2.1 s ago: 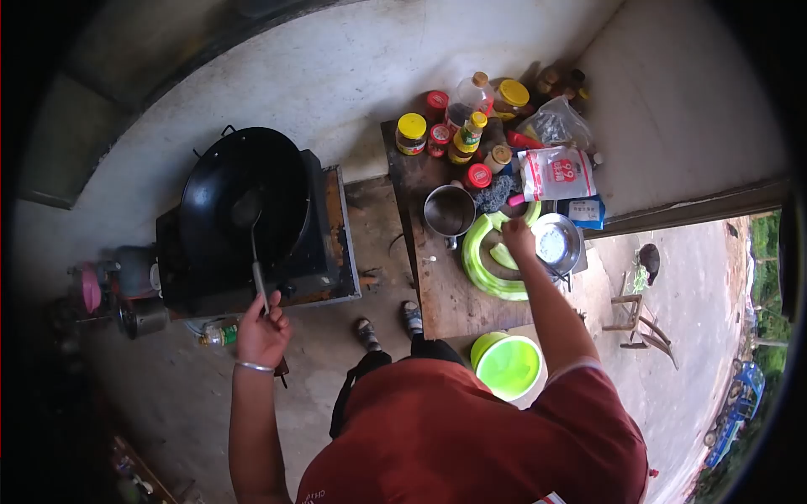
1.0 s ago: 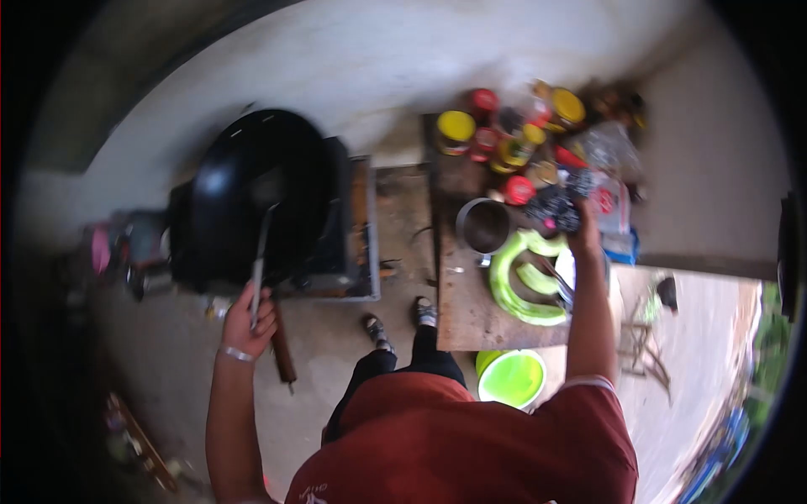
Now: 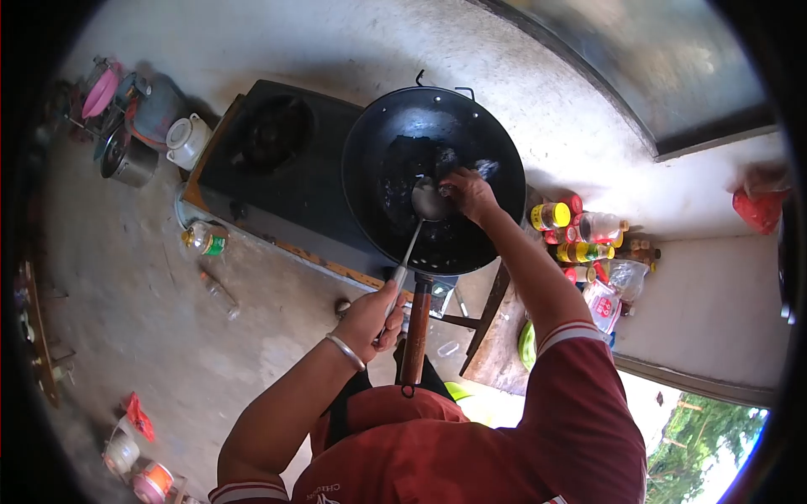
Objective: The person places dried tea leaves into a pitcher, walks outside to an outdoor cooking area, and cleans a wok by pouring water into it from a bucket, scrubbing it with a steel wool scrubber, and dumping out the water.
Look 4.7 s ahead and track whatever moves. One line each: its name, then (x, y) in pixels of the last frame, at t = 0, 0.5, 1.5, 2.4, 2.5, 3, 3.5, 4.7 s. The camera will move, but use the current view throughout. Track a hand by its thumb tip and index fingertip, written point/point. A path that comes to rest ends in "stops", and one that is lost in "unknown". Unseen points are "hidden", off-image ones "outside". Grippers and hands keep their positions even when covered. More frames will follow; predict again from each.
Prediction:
long metal spatula: (414, 239) (417, 250) (417, 248) (427, 243) (428, 247) (427, 246) (425, 246) (424, 237)
steel wool scrubber: (448, 168) (425, 207) (432, 212) (431, 191) (437, 191) (459, 216) (437, 204) (440, 196)
left hand: (390, 283)/(402, 303) (395, 289)/(405, 310) (396, 286)/(405, 307) (407, 275)/(420, 294) (409, 281)/(422, 300) (402, 317)/(387, 311) (401, 317)/(387, 314) (410, 311)/(399, 310)
right hand: (442, 197)/(436, 188) (425, 202)/(417, 195) (434, 207)/(433, 198) (432, 198)/(436, 186) (438, 202)/(441, 190) (449, 207)/(449, 193) (420, 182)/(421, 173) (434, 192)/(431, 180)

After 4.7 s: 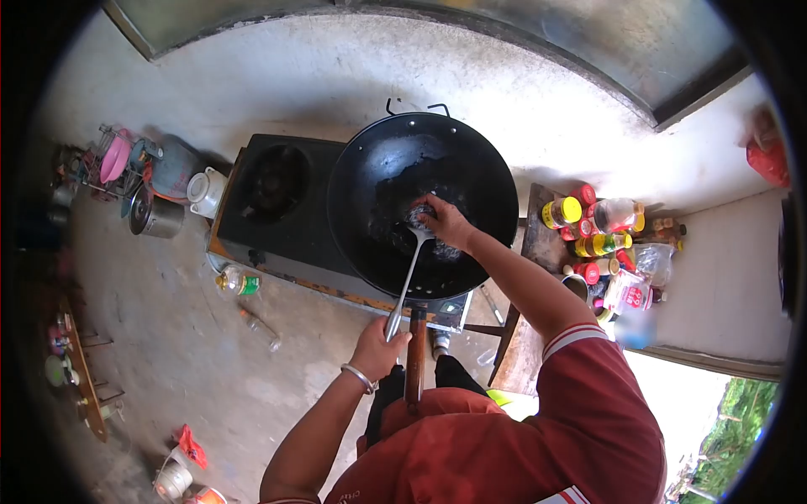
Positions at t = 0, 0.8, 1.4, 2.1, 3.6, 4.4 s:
long metal spatula: (412, 265) (384, 273) (389, 279) (393, 268) (413, 291) (397, 270)
steel wool scrubber: (426, 220) (433, 207) (419, 222) (431, 202) (409, 218) (402, 203)
left hand: (406, 336)/(397, 336) (379, 356)/(369, 353) (384, 360)/(375, 356) (383, 353)/(372, 353) (409, 354)/(401, 358) (399, 344)/(391, 352)
right hand: (421, 218)/(417, 206) (427, 200)/(425, 188) (410, 224)/(413, 207) (423, 195)/(419, 195) (407, 204)/(411, 199) (411, 206)/(407, 190)

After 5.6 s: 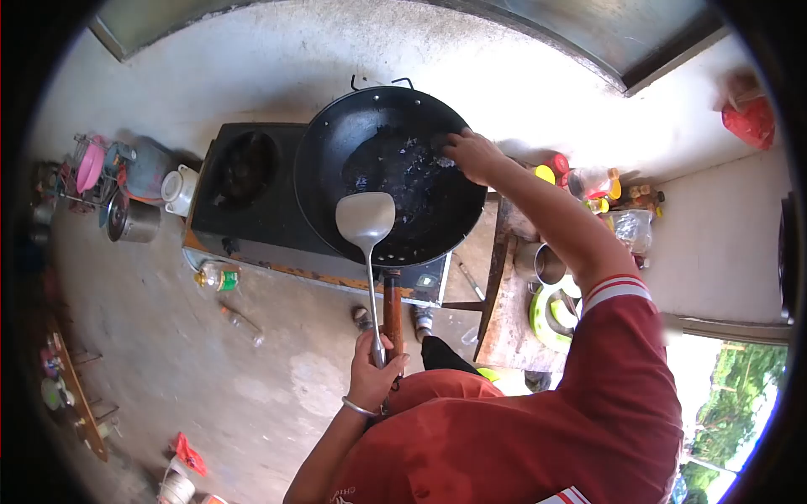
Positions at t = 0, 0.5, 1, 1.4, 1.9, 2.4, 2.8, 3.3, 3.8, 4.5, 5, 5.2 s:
long metal spatula: (369, 268) (336, 283) (329, 290) (330, 295) (325, 320) (320, 326) (319, 327) (320, 320) (325, 323) (326, 323) (300, 339) (260, 345)
steel wool scrubber: (444, 149) (356, 169) (447, 216) (363, 177) (311, 190) (377, 197) (411, 126) (323, 190) (380, 160) (341, 199) (363, 114) (379, 171)
left hand: (405, 357)/(388, 346) (403, 353)/(382, 349) (401, 354)/(382, 350) (400, 356)/(381, 352) (394, 361)/(373, 356) (386, 359)/(368, 356) (385, 360)/(366, 357) (384, 358)/(365, 355) (383, 358)/(366, 355) (387, 357)/(371, 354) (348, 362)/(336, 360) (317, 368)/(306, 368)
right hand: (457, 165)/(440, 156) (374, 188)/(362, 167) (451, 232)/(436, 226) (374, 191)/(367, 175) (321, 192)/(317, 177) (368, 191)/(365, 181) (416, 127)/(406, 125) (328, 196)/(324, 176) (392, 162)/(378, 152) (351, 211)/(347, 196) (364, 130)/(363, 114) (371, 177)/(367, 160)

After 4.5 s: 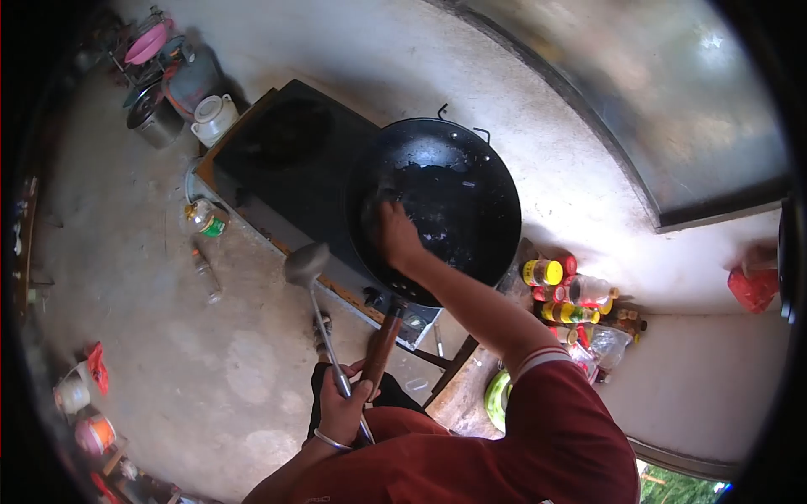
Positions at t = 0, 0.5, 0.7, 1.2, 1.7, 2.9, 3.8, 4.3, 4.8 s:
black wok with wooden handle: (434, 213) (433, 214) (433, 214) (433, 214) (433, 214) (452, 428) outside outside outside
long metal spatula: (320, 325) (287, 329) (242, 317) (270, 309) (269, 340) (248, 364) outside outside outside
steel wool scrubber: (377, 212) (451, 149) (430, 205) (485, 271) (476, 367) hidden (475, 384) stops
left hand: (368, 382)/(353, 373) (326, 372)/(315, 365) (292, 365)/(279, 361) (292, 358)/(282, 349) (290, 374)/(281, 367) (239, 411)/(236, 402) outside outside outside
right hand: (385, 229)/(387, 212) (449, 165)/(451, 150) (423, 207)/(426, 190) (504, 264)/(504, 253) (477, 374)/(491, 365) outside outside outside outside

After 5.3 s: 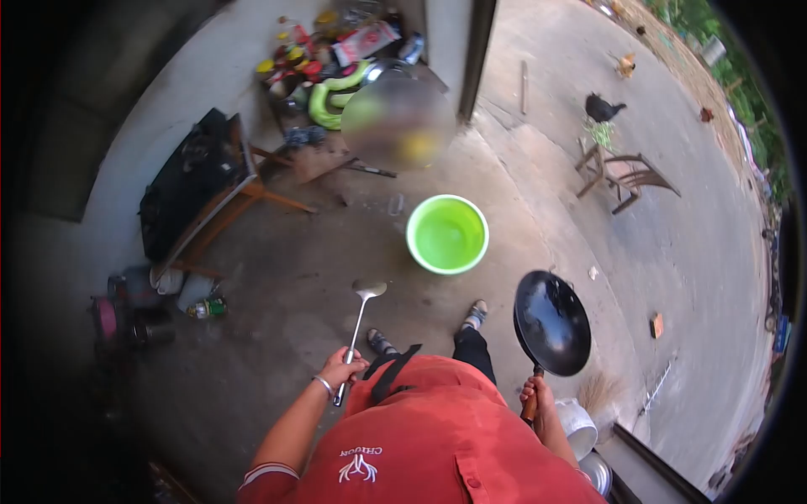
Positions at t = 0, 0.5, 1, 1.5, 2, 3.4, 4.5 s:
black wok with wooden handle: (551, 324) (269, 233) (174, 148) (179, 141) stops
long metal spatula: (357, 329) (260, 378) (259, 377) (228, 337) (217, 318) (259, 304) (318, 283)
stainless steel mug: (291, 91) (291, 91) (291, 91) (291, 91) (291, 91) (308, 99) (453, 242)
left hand: (362, 365)/(357, 357) (282, 395)/(276, 394) (281, 375)/(279, 382) (246, 338)/(246, 344) (228, 336)/(226, 336) (266, 327)/(264, 324) (310, 306)/(309, 301)
right hand: (532, 377)/(534, 380) (299, 310)/(305, 313) (174, 180)/(177, 179) (174, 181)/(177, 180) (214, 188)/(219, 197) (320, 113)/(325, 124) (450, 258)/(451, 261)

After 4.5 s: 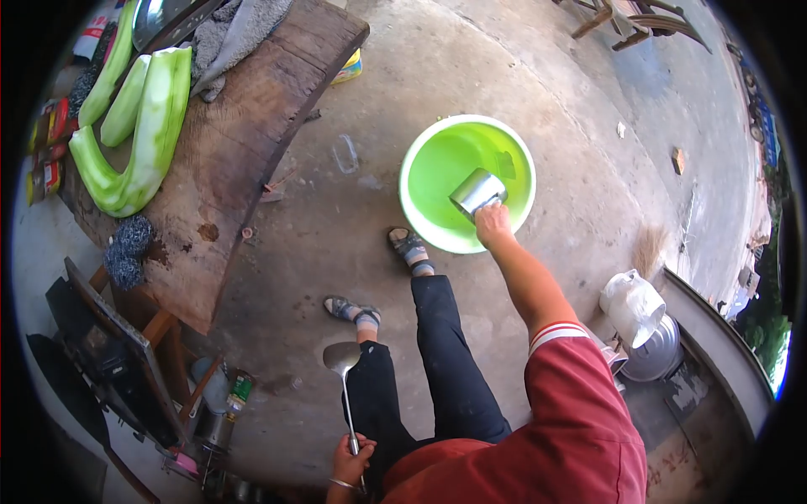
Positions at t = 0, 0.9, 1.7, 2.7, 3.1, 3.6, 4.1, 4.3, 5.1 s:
long metal spatula: (347, 401) (342, 381) (295, 481) (248, 492) (220, 485) (186, 498) outside outside (160, 490)
steel wool scrubber: (127, 251) (127, 251) (127, 251) (127, 251) (127, 251) (127, 251) (121, 252) (46, 358) (72, 382)
stainless steel mug: (478, 194) (452, 157) (191, 484) hidden hidden (40, 253) (37, 254) (37, 254) hidden
left hand: (371, 447)/(362, 439) (367, 427)/(358, 421) (334, 502)/(327, 493) (264, 501)/(264, 495) (237, 495)/(237, 490) outside outside outside outside/(162, 501)
right hand: (482, 220)/(484, 220) (457, 160)/(459, 171) (319, 474)/(372, 461) unknown

